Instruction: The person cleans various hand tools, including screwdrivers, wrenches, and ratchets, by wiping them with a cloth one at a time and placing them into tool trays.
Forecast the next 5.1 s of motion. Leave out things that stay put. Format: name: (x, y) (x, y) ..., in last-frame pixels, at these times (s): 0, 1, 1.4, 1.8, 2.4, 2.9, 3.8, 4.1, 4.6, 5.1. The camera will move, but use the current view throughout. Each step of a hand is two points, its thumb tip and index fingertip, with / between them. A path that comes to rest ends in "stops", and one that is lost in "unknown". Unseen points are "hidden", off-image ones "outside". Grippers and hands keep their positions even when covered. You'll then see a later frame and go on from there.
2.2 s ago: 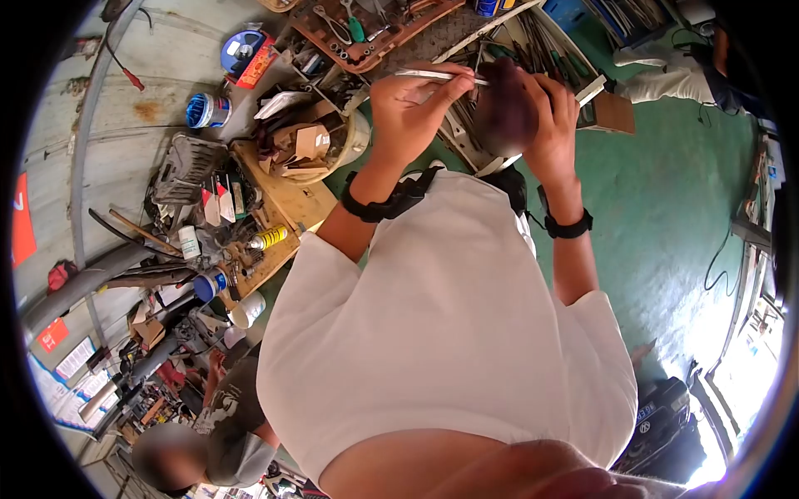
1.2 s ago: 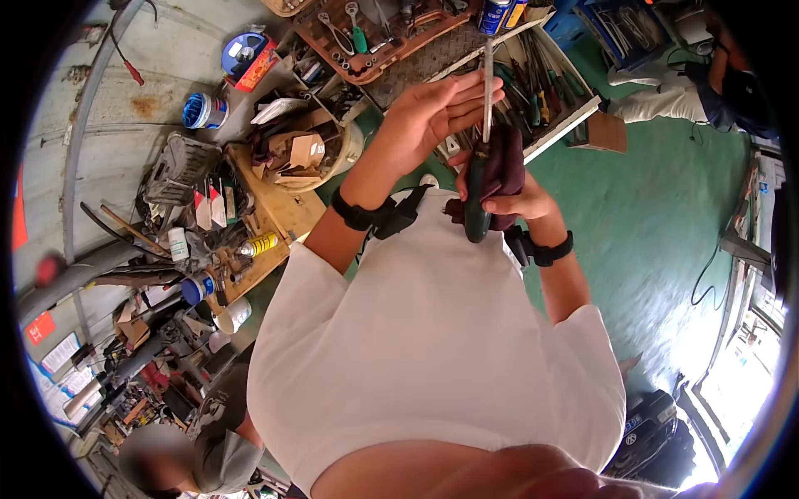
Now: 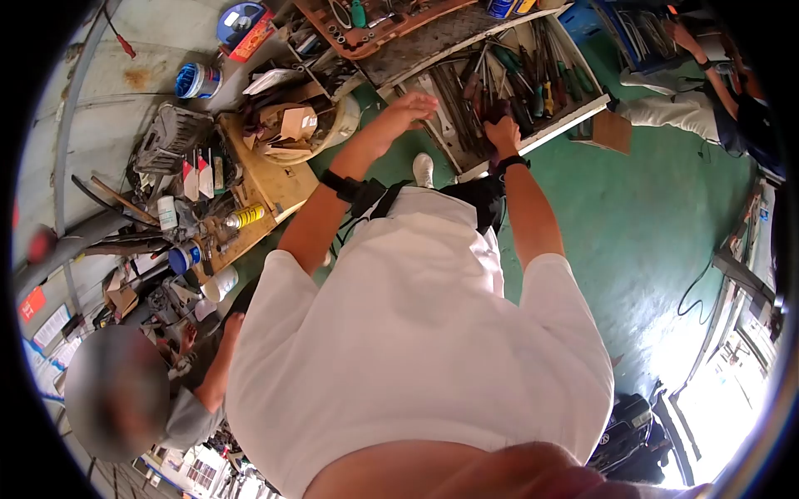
maroon cloth: (497, 119) (533, 140) (595, 136) (483, 122) (502, 131) (488, 126) (559, 70) (503, 120) (403, 193) (399, 185)
left hand: (428, 108)/(436, 100) (465, 110)/(488, 40) (330, 85)/(378, 20) (484, 140)/(495, 88) (482, 151)/(493, 105) (485, 117)/(476, 104) (478, 101)/(487, 68) (472, 111)/(499, 101) (372, 184)/(388, 170) (388, 192)/(390, 179)
right hand: (485, 122)/(501, 124) (622, 143)/(592, 106) (672, 171)/(643, 115) (467, 139)/(468, 89) (497, 119)/(503, 107) (513, 147)/(505, 129) (554, 98)/(550, 52) (524, 152)/(506, 122) (498, 135)/(497, 133) (511, 116)/(520, 114)

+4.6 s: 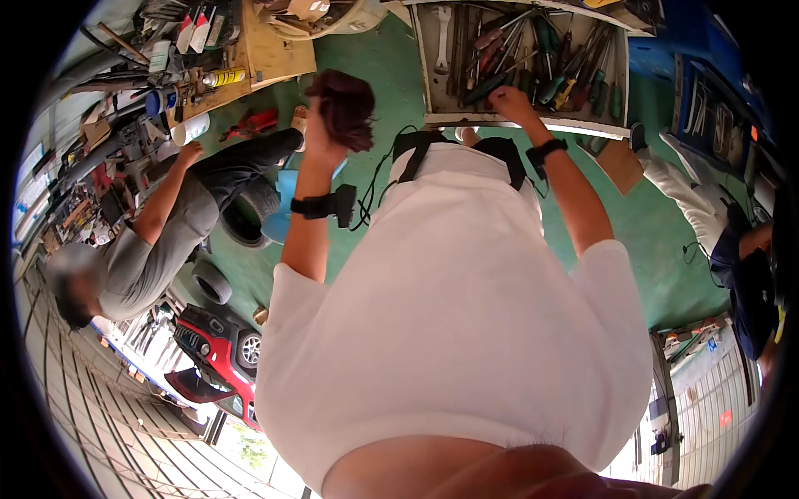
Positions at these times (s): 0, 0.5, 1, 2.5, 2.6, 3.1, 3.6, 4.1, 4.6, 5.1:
maroon cloth: (345, 110) (345, 101) (360, 76) (399, 71) (415, 67) (461, 82) (449, 67) (310, 39) (471, 94) (411, 119)
screwdriver with brown wooden handle: hidden hidden hidden (507, 58) (509, 55) (505, 57) (468, 65) (521, 115) (500, 126) (444, 138)
left hand: (316, 91)/(342, 82) (330, 104)/(341, 92) (362, 77)/(363, 69) (388, 71)/(389, 55) (405, 66)/(405, 50) (447, 76)/(468, 58) (450, 57)/(451, 42) (261, 20)/(269, 8) (474, 139)/(485, 100) (417, 136)/(427, 110)
right hand: (487, 96)/(489, 94) (515, 86)/(526, 90) (561, 91)/(565, 92) (508, 62)/(505, 65) (510, 70)/(505, 64) (495, 95)/(495, 64) (479, 94)/(488, 78) (515, 145)/(517, 143) (506, 145)/(514, 133) (458, 165)/(477, 149)

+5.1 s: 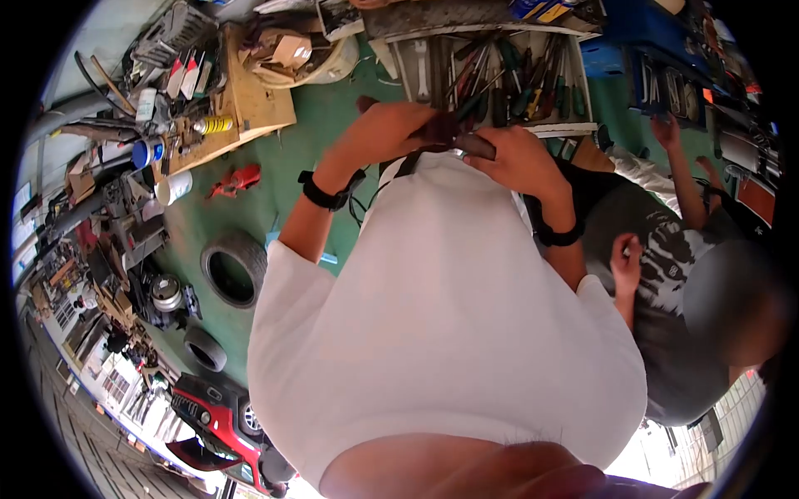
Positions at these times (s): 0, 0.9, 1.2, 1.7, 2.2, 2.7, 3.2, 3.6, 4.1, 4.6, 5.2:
maroon cloth: (424, 127) (394, 182) (392, 241) (359, 217) (344, 212) (330, 201) (351, 207) (318, 216) (331, 196) (323, 192) (311, 185)
screwdriver with brown wooden handle: (454, 141) (420, 207) (412, 247) (438, 230) (374, 216) (332, 204) (359, 208) (326, 209) (338, 185) (337, 190) hidden
left hand: (431, 142)/(437, 119) (411, 207)/(414, 192) (405, 232)/(395, 217) (356, 217)/(350, 203) (343, 217)/(320, 178) (341, 226)/(361, 196) (352, 233)/(359, 210) (336, 242)/(341, 202) (347, 209)/(350, 194) (336, 210)/(341, 200) (319, 194)/(317, 182)
right hand: (471, 162)/(483, 148) (433, 224)/(438, 206) (420, 266)/(429, 251) (436, 251)/(443, 241) (358, 233)/(368, 216) (348, 234)/(347, 209) (368, 247)/(380, 220) (337, 243)/(349, 227) (343, 227)/(348, 209) (332, 229)/(312, 219) (312, 197)/(305, 189)

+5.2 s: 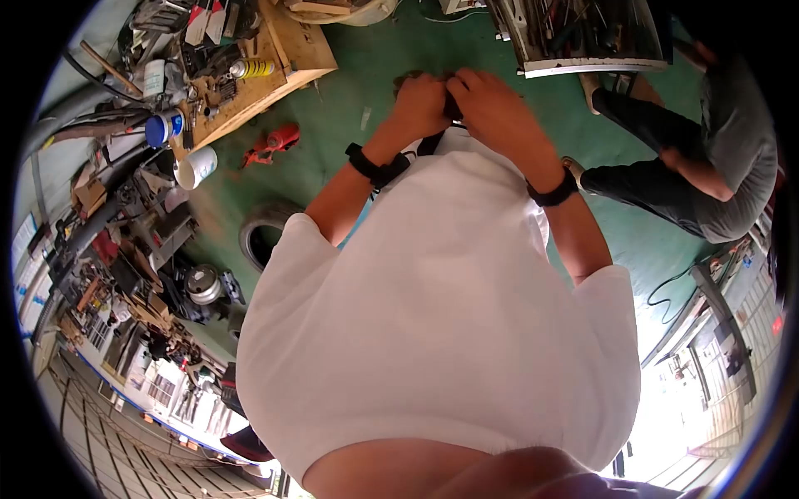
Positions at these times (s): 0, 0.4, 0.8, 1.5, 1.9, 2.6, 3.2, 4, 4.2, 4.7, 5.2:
maroon cloth: (439, 100) (427, 81) (455, 38) outside (501, 2) (587, 59) (629, 37) (597, 14) (605, 34) (609, 29) (596, 41)
screwdriver with brown wooden handle: hidden hidden hidden (469, 12) (523, 9) (601, 50) (627, 65) (598, 48) (601, 67) (605, 62) (591, 70)
left hand: (452, 110)/(447, 96) (424, 84)/(421, 62) (446, 44)/(454, 23) outside (472, 1)/outside (582, 67)/(587, 51) (633, 21)/(635, 16) (593, 15)/(599, 10) (627, 36)/(614, 35) (640, 34)/(628, 28) (594, 43)/(605, 37)
right hand: (468, 105)/(459, 94) (448, 76)/(449, 61) (472, 41)/(487, 46) (493, 33)/(492, 46) (535, 25)/(522, 30) (606, 89)/(589, 83) (617, 84)/(608, 60) (601, 65)/(593, 83) (610, 87)/(601, 102) (611, 82)/(601, 88) (598, 84)/(577, 92)

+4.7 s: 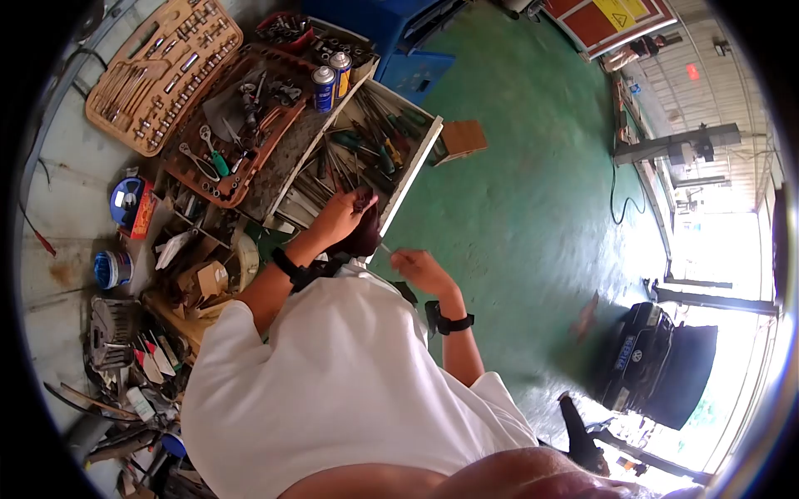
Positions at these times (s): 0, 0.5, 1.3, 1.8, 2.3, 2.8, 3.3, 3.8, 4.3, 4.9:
maroon cloth: (360, 230) (362, 248) (334, 226) (330, 249) (292, 226) (334, 213) (350, 220) (342, 228) (312, 211) (313, 242)
screwdriver with brown wooden handle: (381, 246) (379, 264) (340, 236) (341, 264) (317, 250) (350, 244) (366, 240) (369, 224) (334, 250) (347, 271)
left hand: (377, 204)/(370, 203) (361, 254)/(364, 233) (328, 237)/(340, 221) (317, 255)/(337, 237) (293, 240)/(302, 200) (339, 188)/(339, 191) (341, 181)/(364, 189) (339, 232)/(349, 196) (324, 216)/(317, 188) (318, 232)/(313, 220)
right hand: (395, 257)/(396, 264) (389, 270)/(385, 288) (342, 240)/(336, 258) (346, 268)/(348, 282) (331, 257)/(333, 272) (358, 260)/(360, 273) (371, 251)/(373, 260) (373, 242)/(371, 251) (347, 263)/(344, 273) (359, 280)/(359, 293)

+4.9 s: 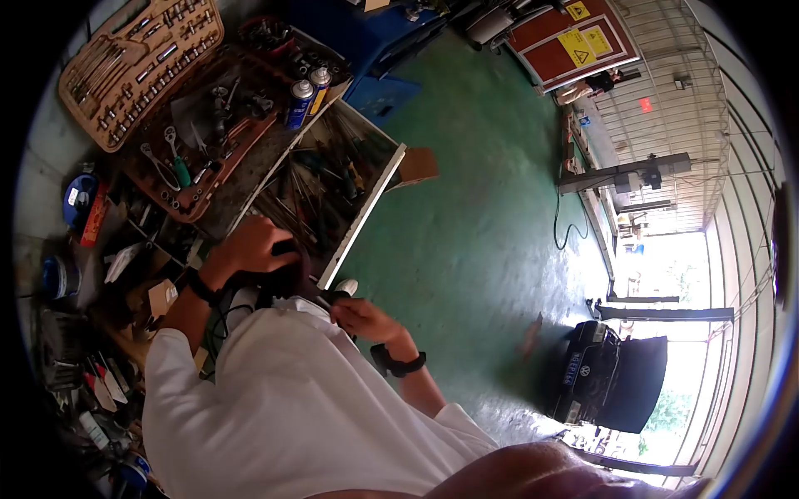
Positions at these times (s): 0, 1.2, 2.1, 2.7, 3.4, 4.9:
maroon cloth: (287, 268) (316, 240) (319, 234) (329, 258) (348, 243) (336, 251)
screwdriver with brown wooden handle: (321, 299) (334, 288) (322, 262) (349, 287) hidden hidden
left hand: (294, 258)/(286, 245) (328, 252)/(326, 245) (334, 245)/(331, 226) (344, 266)/(327, 260) (364, 238)/(357, 244) (458, 138)/(438, 152)
right hand: (334, 309)/(333, 322) (342, 300)/(339, 307) (321, 270)/(320, 279) (361, 300)/(359, 309) (339, 249)/(332, 247) (340, 263)/(334, 261)

